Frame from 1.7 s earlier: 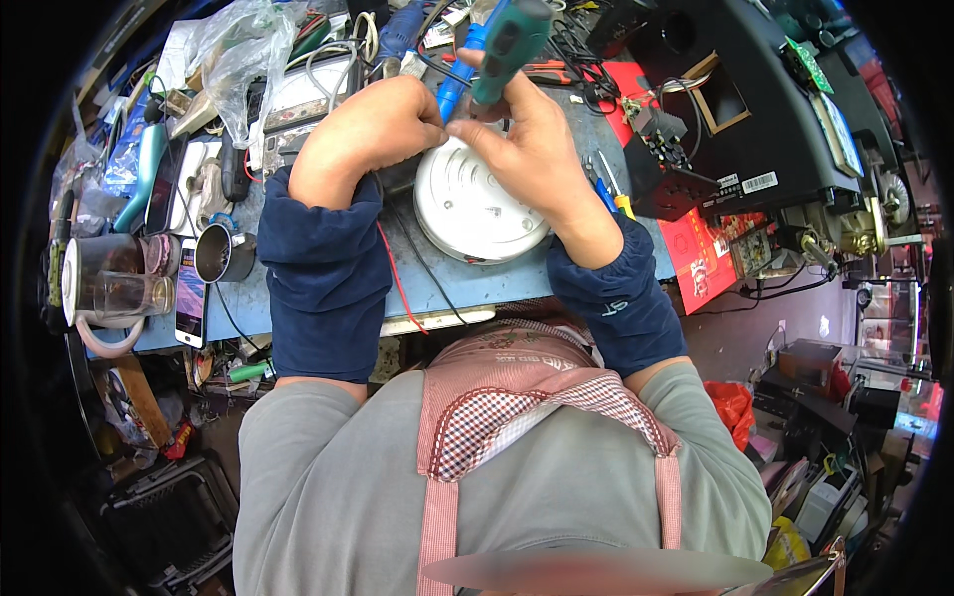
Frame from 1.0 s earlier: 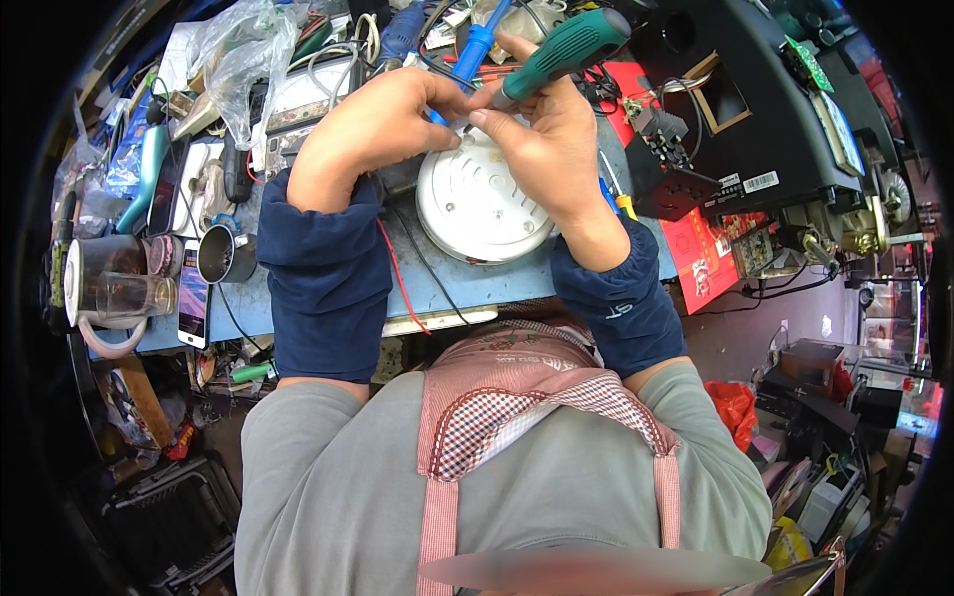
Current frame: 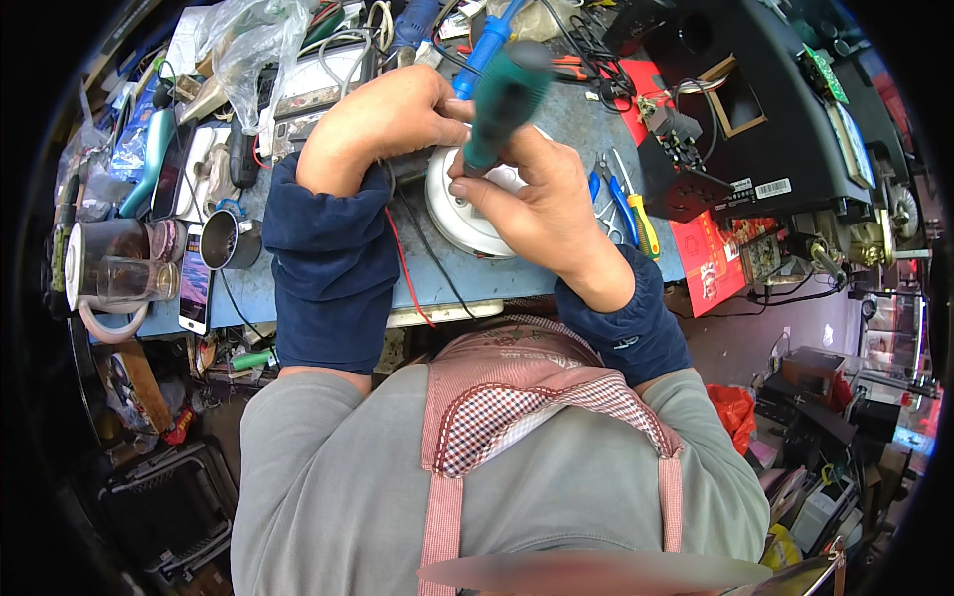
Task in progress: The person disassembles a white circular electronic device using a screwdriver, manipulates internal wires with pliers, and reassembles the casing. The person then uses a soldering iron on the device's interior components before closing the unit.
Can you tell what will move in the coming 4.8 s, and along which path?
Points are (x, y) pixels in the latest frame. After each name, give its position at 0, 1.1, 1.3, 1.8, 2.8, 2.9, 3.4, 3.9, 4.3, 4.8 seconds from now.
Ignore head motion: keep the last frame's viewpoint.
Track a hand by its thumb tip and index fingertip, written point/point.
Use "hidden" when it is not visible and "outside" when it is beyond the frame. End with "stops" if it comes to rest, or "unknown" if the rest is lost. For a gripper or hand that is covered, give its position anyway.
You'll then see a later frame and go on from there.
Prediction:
white round device base with red switch: (470, 197) (493, 185) (490, 186) (527, 106) (553, 127) (560, 124) (567, 125) (565, 152) (571, 150) (574, 149)
white round device cover: hidden hidden hidden (491, 94) (511, 103) (507, 95) (505, 78) (504, 99) (517, 102) (525, 104)
green-handled screwdriver: (502, 109) (562, 98) (557, 103) hidden hidden hidden hidden hidden hidden hidden
left hand: (461, 137)/(440, 126) (487, 145)/(458, 114) (491, 146)/(462, 116) (480, 71)/(483, 8) (539, 142)/(524, 21) (539, 126)/(516, 10) (538, 123)/outside (525, 138)/(527, 15) (533, 160)/(527, 11) (545, 168)/(537, 15)
right hand: (457, 188)/(453, 114) (562, 127)/(586, 99) (544, 133)/(579, 97) (566, 107)/(545, 54) (583, 112)/(555, 63) (593, 110)/(558, 63) (624, 131)/(561, 79) (598, 168)/(581, 89) (599, 176)/(590, 87) (612, 177)/(587, 88)

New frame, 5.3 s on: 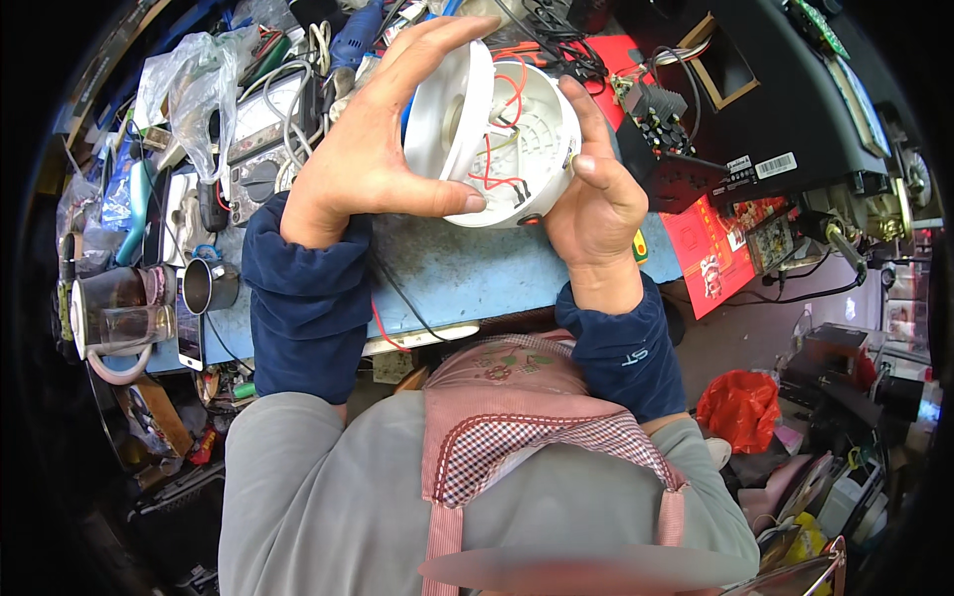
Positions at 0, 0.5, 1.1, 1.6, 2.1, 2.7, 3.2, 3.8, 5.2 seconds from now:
white round device base with red switch: (519, 146) (520, 151) (545, 171) (533, 202) (481, 219) (460, 199) (483, 202) (486, 206) (483, 214)
white round device cover: (449, 119) (451, 119) (486, 148) (491, 134) (491, 132) (476, 125) (480, 129) (481, 129) (485, 141)
left hand: (464, 199)/(484, 22) (459, 208)/(474, 22) (479, 239)/(555, 73) (439, 215)/(454, 148) (431, 199)/(406, 191) (422, 189)/(413, 175) (455, 202)/(451, 189) (461, 210)/(466, 160) (453, 207)/(458, 156)
right hand: (582, 163)/(559, 79) (558, 159)/(560, 84) (572, 196)/(579, 100) (532, 227)/(605, 138) (504, 194)/(547, 156) (500, 177)/(538, 130) (517, 172)/(541, 117) (521, 180)/(544, 120) (525, 187)/(551, 125)

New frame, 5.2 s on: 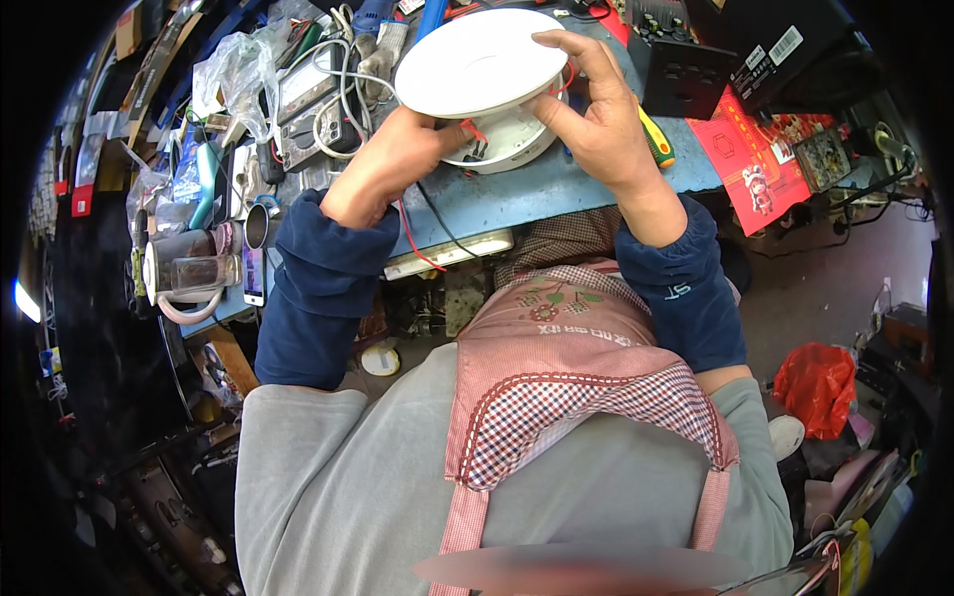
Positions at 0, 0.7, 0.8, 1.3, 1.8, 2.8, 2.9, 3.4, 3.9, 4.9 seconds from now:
white round device base with red switch: (507, 139) (506, 112) (490, 120) (505, 133) (507, 134) (507, 134) (506, 133) (507, 134) (494, 122) (494, 71)
white round device cover: (480, 64) (467, 52) (472, 54) (496, 59) (498, 57) (497, 56) (494, 58) (493, 58) (478, 52) (429, 51)
blue-handled cutting pliers: (619, 119) (619, 119) (619, 119) (619, 119) (619, 119) (619, 119) (619, 119) (619, 119) (619, 119) (577, 138)
left hand: (476, 133)/(478, 91) (485, 125)/(487, 86) (484, 120)/(486, 89) (487, 124)/(482, 106) (491, 119)/(483, 103) (495, 124)/(489, 104) (497, 120)/(489, 104) (491, 119)/(485, 106) (482, 119)/(489, 94) (480, 100)/(482, 100)
right hand: (531, 101)/(536, 39) (496, 158)/(526, 68) (491, 178)/(481, 126) (518, 163)/(516, 141) (510, 165)/(515, 141) (531, 156)/(518, 144) (529, 157)/(516, 145) (531, 157)/(523, 146) (517, 157)/(508, 140) (584, 197)/(599, 172)

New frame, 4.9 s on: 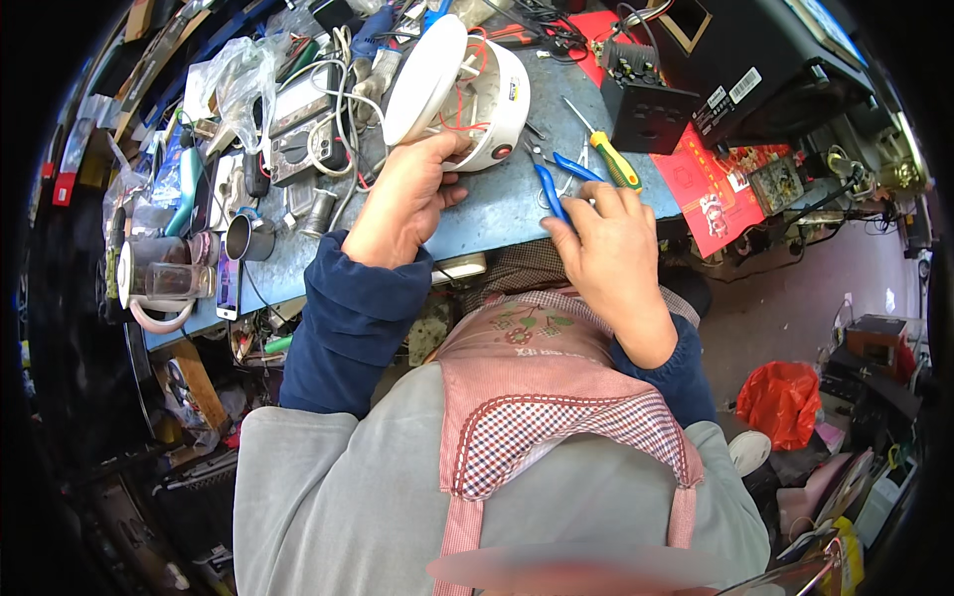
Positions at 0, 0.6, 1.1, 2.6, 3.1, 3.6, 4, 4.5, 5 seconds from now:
white round device base with red switch: (480, 104) (492, 98) (494, 97) (528, 112) (530, 121) (534, 122) (535, 112) (520, 110) (531, 119)
white round device cover: (423, 80) (428, 83) (429, 81) (469, 77) (474, 79) (477, 80) (474, 81) (455, 86) (472, 84)
blue-handled cutting pliers: (552, 170) (569, 152) (527, 165) stops
small steel scissors: (588, 173) (588, 173) (578, 173) (543, 113) (538, 105) (549, 111) (573, 134) hidden hidden
left hand: (465, 131)/(466, 131) (494, 125)/(499, 130) (476, 128)/(480, 121) (515, 127)/(520, 117) (517, 132)/(524, 119) (519, 136)/(523, 125) (516, 136)/(520, 126) (498, 142)/(499, 132) (511, 141)/(509, 122)
right hand: (555, 225)/(569, 202) (583, 175)/(592, 154) (574, 229)/(551, 201) (536, 133)/(554, 62) (536, 116)/(540, 71) (553, 111)/(552, 77) (578, 164)/(600, 78) (601, 176)/(569, 149) (533, 165)/(520, 129)

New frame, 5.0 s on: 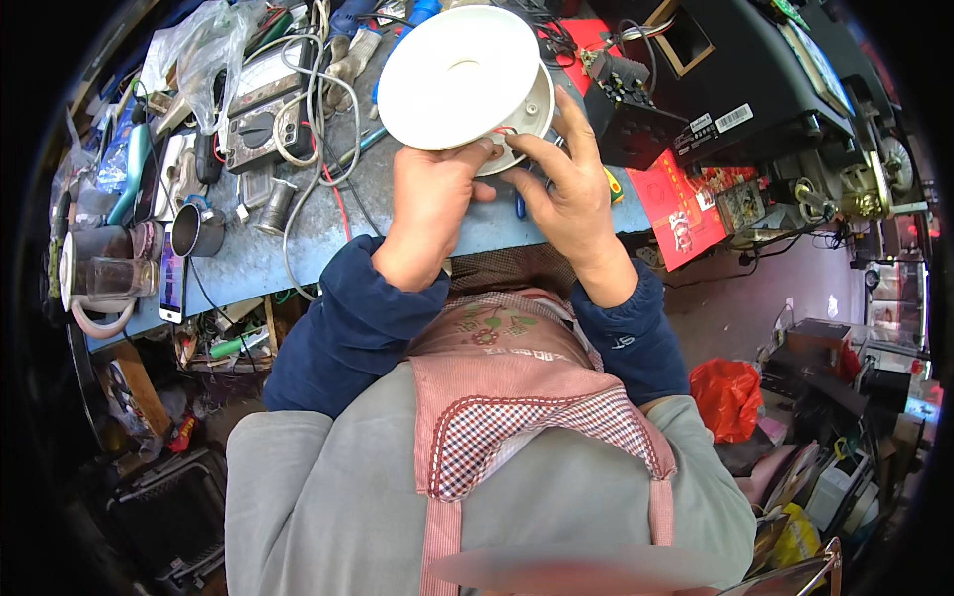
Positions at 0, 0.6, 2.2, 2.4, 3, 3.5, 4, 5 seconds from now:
white round device base with red switch: (516, 122) (514, 136) (490, 169) (488, 174) (472, 177) (461, 155) (455, 160) (438, 161)
white round device cover: (459, 77) (454, 89) (468, 94) (467, 98) (452, 102) (435, 95) (435, 117) (439, 119)
left hand: (492, 143)/(490, 122) (493, 131)/(473, 110) (452, 169)/(430, 147) (446, 172)/(423, 157) (421, 181)/(387, 154) (411, 176)/(375, 149) (360, 114)/(348, 98) (374, 93)/(365, 105)
right hand: (511, 169)/(507, 132) (523, 172)/(509, 150) (528, 184)/(532, 155) (529, 188)/(533, 158) (525, 191)/(526, 131) (504, 182)/(506, 129) (520, 127)/(524, 92) (505, 86)/(495, 78)

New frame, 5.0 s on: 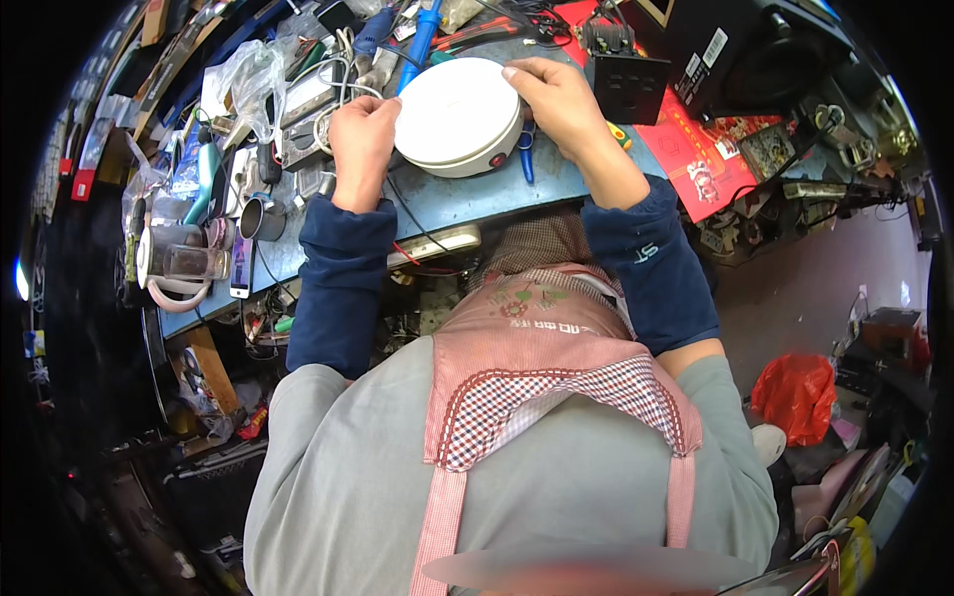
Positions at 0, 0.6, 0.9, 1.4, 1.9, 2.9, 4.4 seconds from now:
white round device base with red switch: (462, 146) (470, 142) (427, 131) (439, 179) (456, 189) (447, 207) (453, 203)
white round device cover: (456, 110) (458, 119) (419, 153) hidden hidden hidden (452, 234)
left hand: (397, 97)/(394, 109) (399, 111)/(400, 120) (324, 106)/(393, 93) (396, 187)/(405, 129) (415, 202)/(417, 132) (401, 223)/(421, 144) (397, 238)/(425, 157)
right hand: (502, 71)/(499, 68) (499, 83)/(497, 69) (471, 168)/(457, 137) (487, 263)/(473, 254) (518, 201)/(526, 157) (502, 193)/(497, 157) (498, 223)/(493, 169)

